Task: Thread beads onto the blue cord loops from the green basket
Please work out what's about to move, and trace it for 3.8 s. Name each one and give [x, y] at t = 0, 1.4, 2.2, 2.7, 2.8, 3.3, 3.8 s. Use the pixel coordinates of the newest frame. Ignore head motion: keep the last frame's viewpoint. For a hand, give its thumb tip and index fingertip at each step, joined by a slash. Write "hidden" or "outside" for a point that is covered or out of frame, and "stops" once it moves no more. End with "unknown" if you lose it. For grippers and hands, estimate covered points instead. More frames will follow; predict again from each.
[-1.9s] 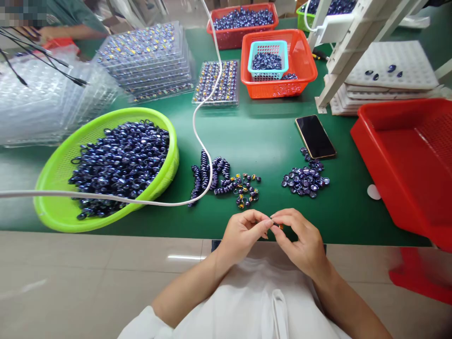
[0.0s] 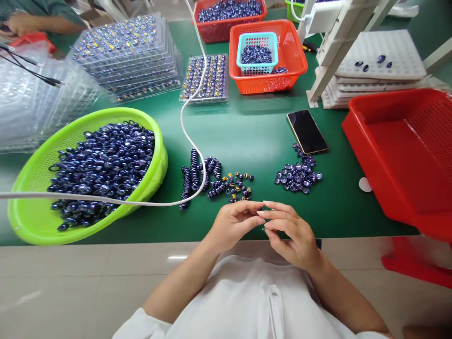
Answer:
small gold and black insert: [264, 228] [265, 224] [264, 223] [263, 222] [262, 222] [266, 219] [272, 215]
glossy dark blue bead: hidden [263, 222] [263, 218] [263, 216] [263, 217] [265, 215] [271, 212]
left hand: [265, 220]/[265, 208] [265, 227]/[268, 220] [268, 224]/[271, 214] [264, 216]/[264, 214] [263, 217]/[263, 214] [266, 216]/[267, 213] [269, 216]/[272, 213]
right hand: [270, 230]/[266, 232] [270, 221]/[273, 228] [268, 216]/[274, 222] [278, 220]/[275, 222] [275, 225]/[273, 224] [273, 224]/[268, 222] [279, 222]/[273, 220]

